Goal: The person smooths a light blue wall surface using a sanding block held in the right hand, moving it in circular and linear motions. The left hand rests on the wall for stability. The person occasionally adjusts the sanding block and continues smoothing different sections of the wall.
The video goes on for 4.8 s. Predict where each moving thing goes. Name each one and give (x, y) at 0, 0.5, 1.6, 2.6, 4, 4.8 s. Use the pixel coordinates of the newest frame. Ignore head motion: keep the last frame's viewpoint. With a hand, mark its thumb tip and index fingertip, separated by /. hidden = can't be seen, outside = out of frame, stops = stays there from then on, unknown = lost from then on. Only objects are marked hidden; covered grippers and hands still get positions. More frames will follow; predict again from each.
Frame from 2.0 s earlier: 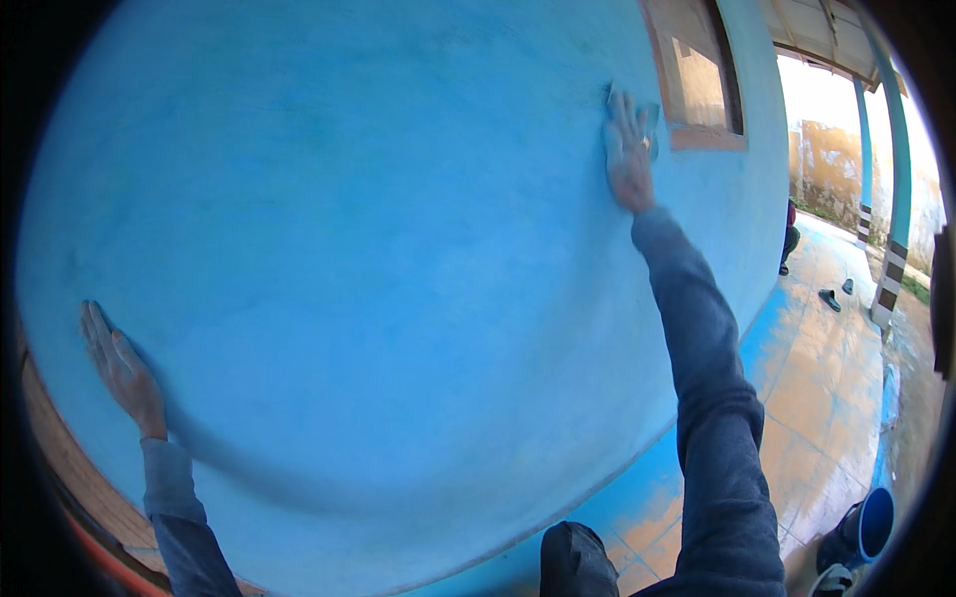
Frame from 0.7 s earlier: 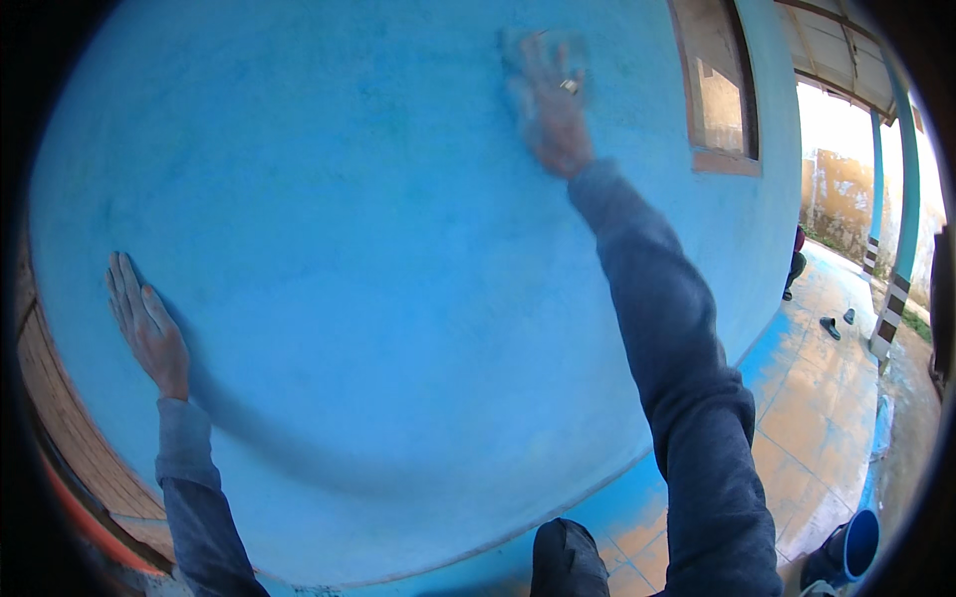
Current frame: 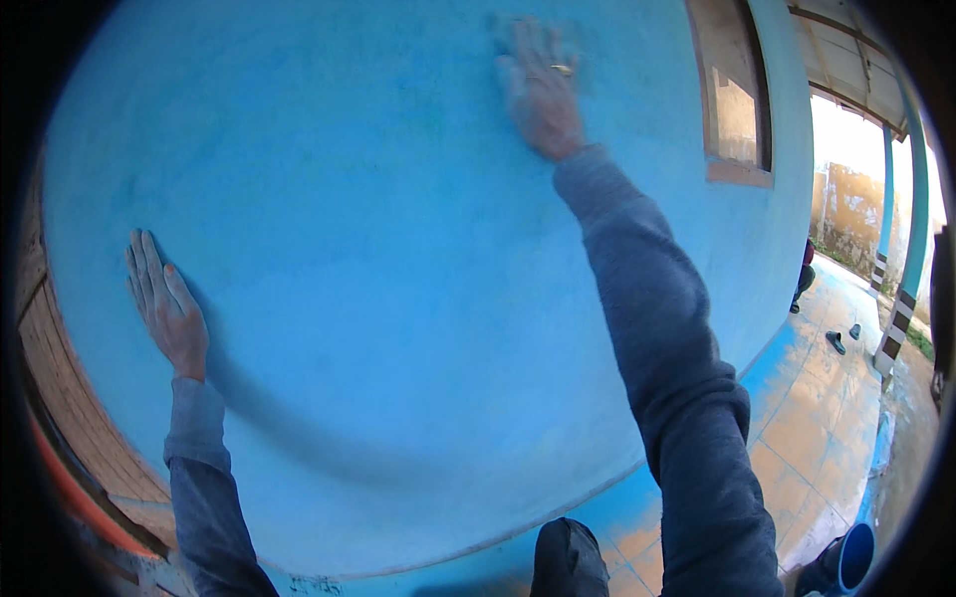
blue-green sandpaper pad: (538, 49) (470, 85) (612, 119) (627, 224) (684, 240) (675, 250)
left hand: (162, 269)/(142, 231) (154, 273)/(136, 234) (151, 274)/(132, 236) (147, 272)/(128, 235) (132, 278)/(114, 240) (134, 271)/(116, 234)
right hand: (497, 88)/(502, 37) (467, 138)/(457, 92) (558, 139)/(574, 92) (601, 238)/(616, 197) (643, 255)/(673, 225) (640, 268)/(667, 240)

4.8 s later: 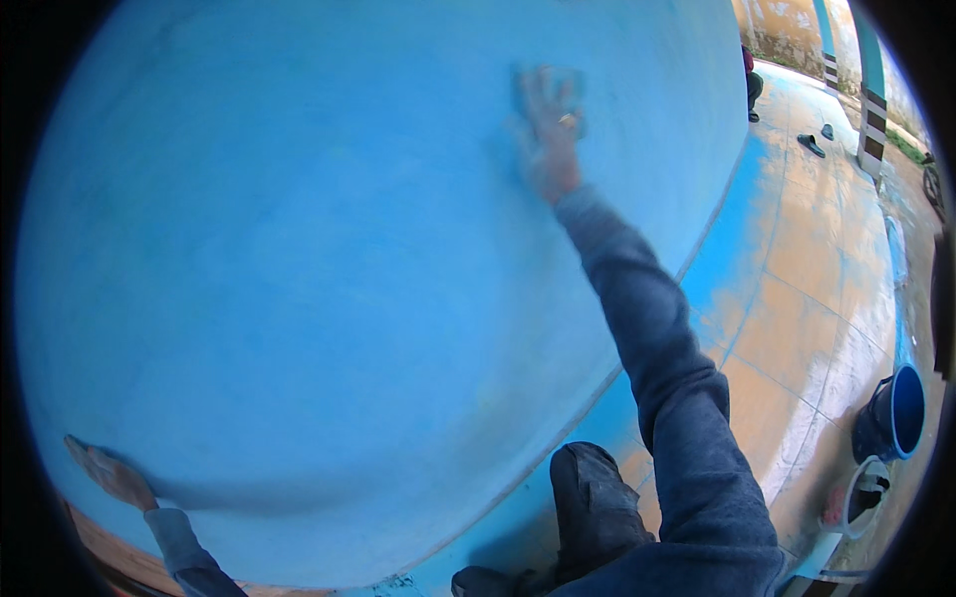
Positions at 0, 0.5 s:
blue-green sandpaper pad: (548, 100) (530, 222)
right hand: (509, 144)/(532, 93) (504, 240)/(519, 185)

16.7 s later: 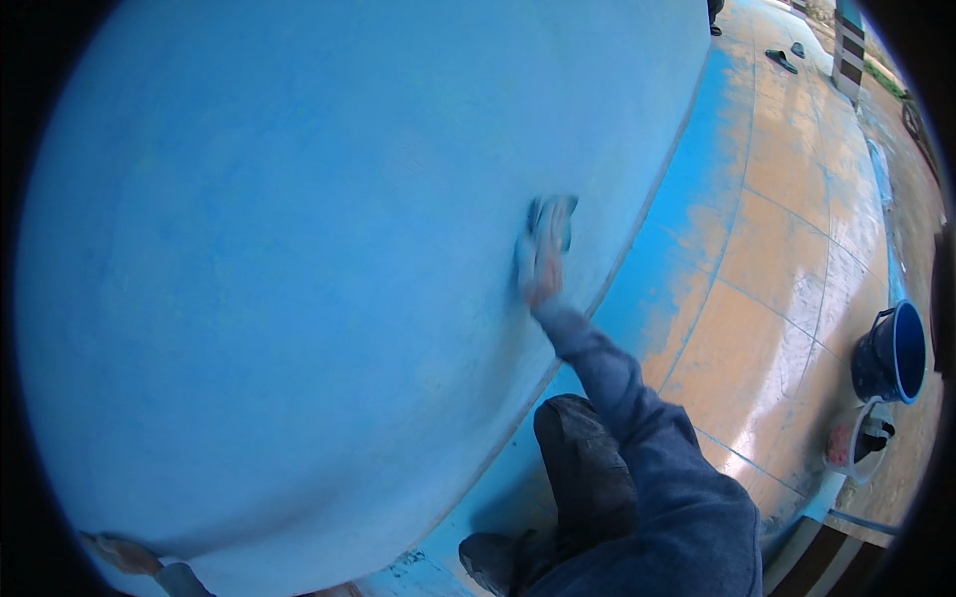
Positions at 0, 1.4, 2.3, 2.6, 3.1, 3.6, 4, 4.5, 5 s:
blue-green sandpaper pad: (551, 224) (486, 191) (510, 137) (441, 126) (479, 105) (493, 5) (483, 5) outside outside
right hand: (520, 240)/(540, 201) (483, 217)/(482, 170) (485, 157)/(485, 115) (445, 157)/(433, 110) (461, 140)/(446, 93) (461, 38)/outside (453, 41)/outside outside outside

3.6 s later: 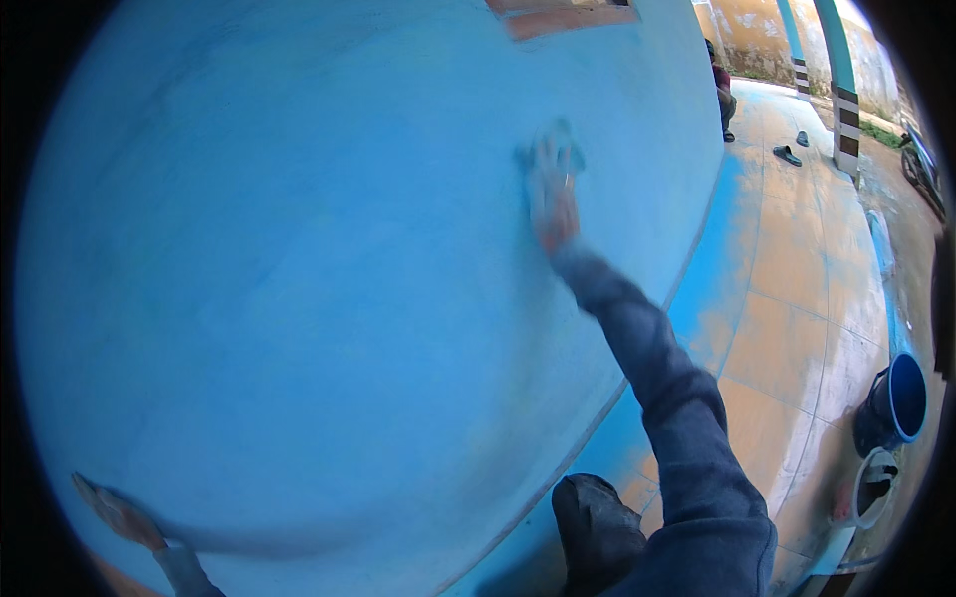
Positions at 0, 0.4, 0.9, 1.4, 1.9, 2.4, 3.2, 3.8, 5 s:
blue-green sandpaper pad: (550, 155) (542, 154) (552, 75) (494, 53) (427, 90) (436, 100) (323, 100) (314, 18) (203, 107)
right hand: (524, 179)/(529, 140) (519, 180)/(523, 139) (520, 104)/(521, 67) (475, 91)/(475, 53) (443, 128)/(429, 87) (430, 131)/(415, 90) (335, 131)/(306, 94) (294, 81)/(270, 35) (209, 185)/(172, 139)

